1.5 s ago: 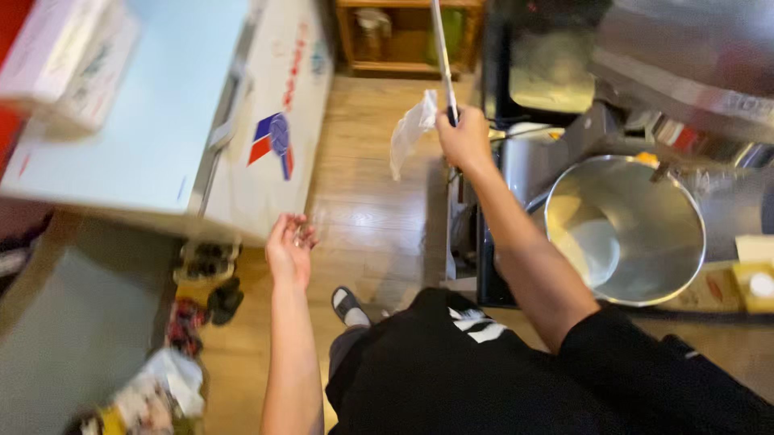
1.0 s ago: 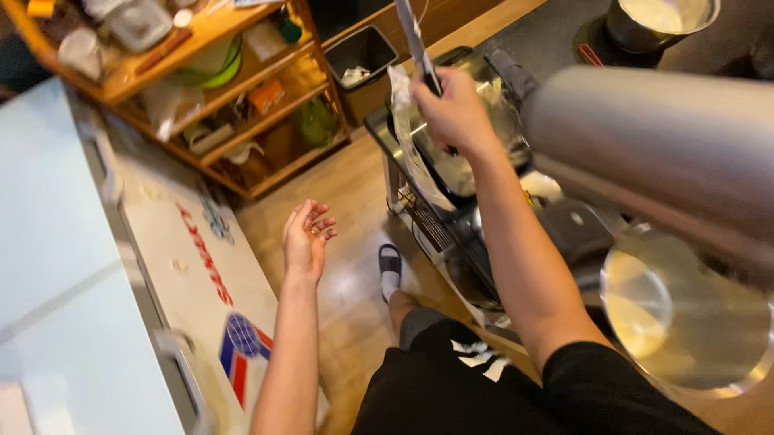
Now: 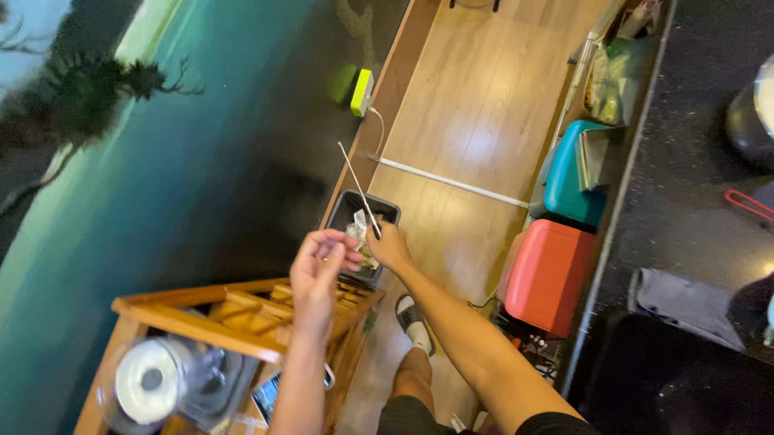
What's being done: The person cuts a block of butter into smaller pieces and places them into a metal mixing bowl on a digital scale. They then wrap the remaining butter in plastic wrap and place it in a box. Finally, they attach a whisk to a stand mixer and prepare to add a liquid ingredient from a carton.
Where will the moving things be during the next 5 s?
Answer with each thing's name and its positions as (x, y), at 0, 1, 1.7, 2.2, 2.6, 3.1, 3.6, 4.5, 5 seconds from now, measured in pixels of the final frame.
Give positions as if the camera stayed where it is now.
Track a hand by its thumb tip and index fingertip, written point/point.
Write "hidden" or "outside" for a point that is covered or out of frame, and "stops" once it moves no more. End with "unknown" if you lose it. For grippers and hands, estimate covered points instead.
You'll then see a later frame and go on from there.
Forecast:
long serrated knife with black handle: (363, 199) outside outside outside outside outside outside outside outside
crumpled white butter wrapper: (360, 227) outside hidden hidden hidden hidden hidden hidden hidden
left hand: (340, 245)/(343, 235) outside outside outside outside outside outside outside outside
right hand: (369, 228)/(371, 229) outside outside outside outside outside outside outside outside

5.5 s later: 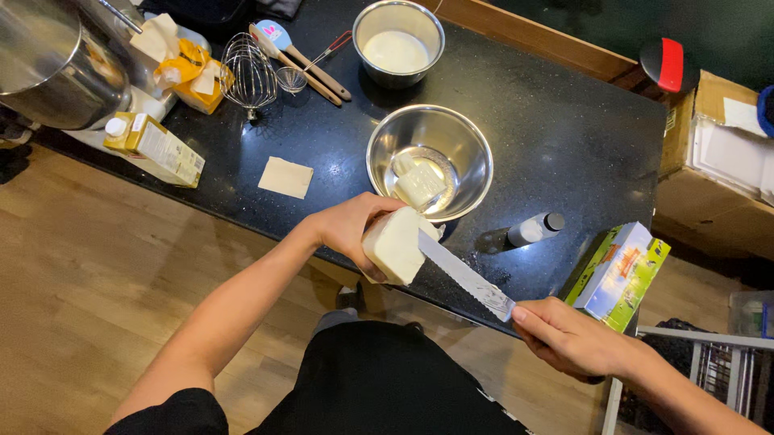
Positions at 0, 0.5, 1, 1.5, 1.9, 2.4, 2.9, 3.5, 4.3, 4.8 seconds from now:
long serrated knife with black handle: (486, 292) (485, 292) (473, 287) (483, 194) (494, 179) (461, 206) (486, 199) (490, 201) (463, 194) (452, 207)
large block of butter: (394, 245) (415, 209) (419, 193) (357, 158) (316, 206) (329, 205) (324, 223) stops
left hand: (377, 282)/(416, 228) (419, 248)/(417, 184) (421, 222)/(402, 165) (379, 182)/(339, 142) (339, 214)/(304, 196) (353, 220)/(311, 198) (358, 246)/(294, 210) (341, 255)/(281, 219) (397, 217)/(379, 203) (393, 210)/(395, 215)
right hand: (515, 308)/(541, 342) (505, 300)/(520, 338) (494, 293)/(500, 331) (500, 216)/(513, 227) (501, 200)/(523, 204) (471, 232)/(491, 235) (498, 227)/(515, 239) (501, 231)/(517, 243) (470, 219)/(487, 228) (446, 212)/(450, 238)

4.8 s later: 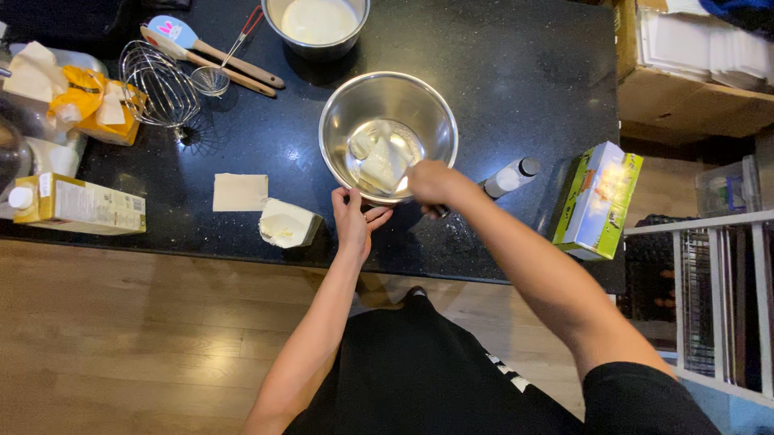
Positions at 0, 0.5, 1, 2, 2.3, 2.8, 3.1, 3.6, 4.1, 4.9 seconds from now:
long serrated knife with black handle: (411, 169) (404, 178) (417, 183) (459, 155) (477, 165) (492, 110) (462, 142) (470, 167) (510, 180) (470, 159)
wide steel mixing bowl with butter pieces: (388, 137) (388, 137) (393, 138) (442, 109) stops
left hand: (353, 187)/(357, 192) (362, 190)/(365, 190) (363, 189)/(366, 191) (403, 149)/(406, 151) stops
right hand: (407, 176)/(418, 200) (416, 213)/(423, 219) (434, 218)/(443, 225) (472, 188)/(476, 187) (502, 195)/(510, 189) (510, 132)/(532, 154) (470, 175)/(474, 173) (485, 207)/(492, 204) (509, 182)/(518, 209) (473, 163)/(474, 180)

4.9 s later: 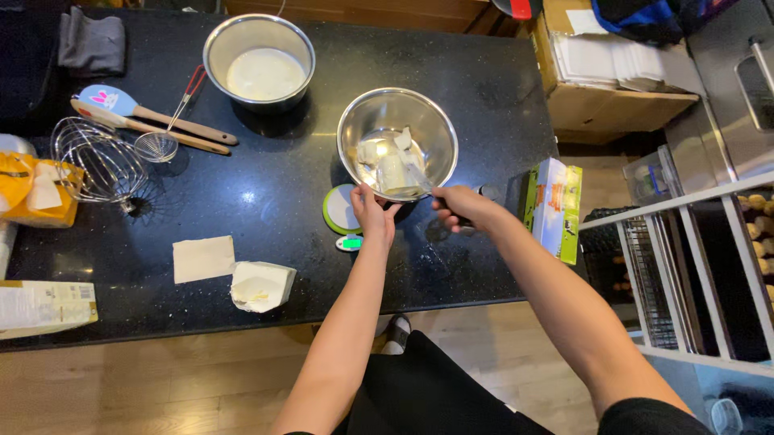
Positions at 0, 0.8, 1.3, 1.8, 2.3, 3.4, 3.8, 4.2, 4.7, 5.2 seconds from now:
long serrated knife with black handle: (432, 187) (433, 207) (501, 259) (411, 188) (478, 268) (463, 197) (471, 171) (465, 170) (440, 160) (485, 173)
left hand: (364, 185)/(369, 185) (363, 184)/(367, 185) (360, 177)/(364, 177) (352, 179)/(357, 178) (350, 177)/(356, 178) (356, 175)/(365, 178) (356, 174)/(363, 177) (356, 175)/(361, 178) (354, 176)/(359, 181) (341, 167)/(351, 169)
right hand: (435, 190)/(438, 206) (447, 231)/(455, 229) (516, 267)/(528, 261) (420, 198)/(412, 218) (495, 269)/(502, 296) (481, 209)/(492, 201) (500, 180)/(502, 169) (466, 176)/(490, 172) (460, 175)/(460, 162) (501, 201)/(517, 183)

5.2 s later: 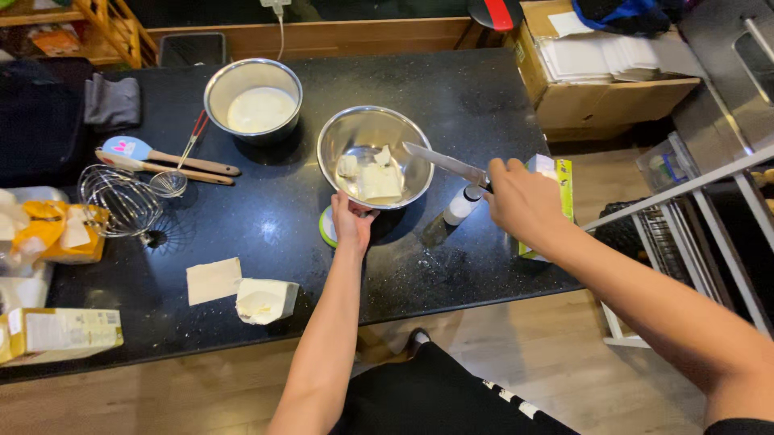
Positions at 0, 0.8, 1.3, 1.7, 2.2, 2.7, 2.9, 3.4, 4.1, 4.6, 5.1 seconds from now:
long serrated knife with black handle: (467, 173) (426, 212) (412, 216) (397, 214) (371, 226) (391, 196) (392, 188) (402, 163) (435, 151) (393, 160) (387, 145)
large block of butter: (266, 301) (266, 301) (266, 301) (266, 301) (259, 291) (253, 288) stops
wide steel mixing bowl with butter pieces: (375, 157) (330, 191) (331, 187) (331, 187) (331, 187) (331, 187) (331, 186) (352, 149) (359, 133) (358, 127) (357, 127)
left hand: (339, 185)/(349, 186) (287, 237)/(308, 233) (307, 303)/(313, 307) (296, 319)/(249, 322) (299, 302)/(240, 298) (354, 318)/(345, 313) (350, 243)/(339, 245) (359, 189)/(348, 195) (374, 181)/(372, 184) (345, 174)/(348, 175) (335, 169)/(343, 171)
right hand: (487, 197)/(498, 179) (438, 236)/(456, 229) (425, 241)/(440, 240) (409, 238)/(421, 240) (390, 237)/(389, 253) (416, 219)/(425, 203) (415, 207)/(421, 190) (429, 173)/(424, 161) (452, 171)/(463, 159) (409, 171)/(405, 154) (404, 154)/(397, 139)

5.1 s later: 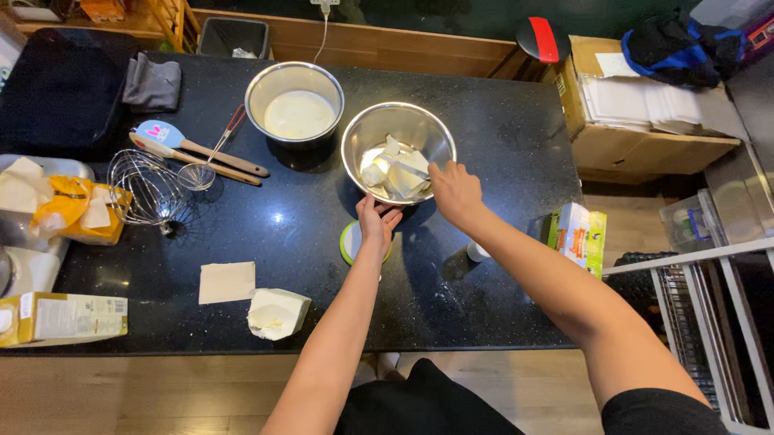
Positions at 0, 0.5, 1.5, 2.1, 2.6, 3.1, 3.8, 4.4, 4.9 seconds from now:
long serrated knife with black handle: (426, 176) (443, 187) (439, 181) (443, 185) (451, 199) (496, 167) (375, 148) (379, 148) (388, 162)
wide steel mixing bowl with butter pieces: (398, 153) (399, 152) (398, 152) (398, 151) (397, 152) (397, 153) (381, 149) stops
left hand: (367, 190)/(374, 192) (362, 183)/(382, 186) (363, 184)/(378, 186) (365, 184)/(382, 185) (358, 185)/(383, 188) (368, 188)/(387, 191) (308, 272)/(323, 263) (163, 347)/(166, 346) (221, 294)/(210, 286)
right hand: (442, 189)/(438, 173) (468, 201)/(462, 193) (450, 198)/(454, 182) (465, 210)/(472, 200) (484, 208)/(469, 199) (533, 179)/(524, 161) (381, 172)/(393, 169) (378, 171)/(398, 165) (322, 321)/(325, 282)

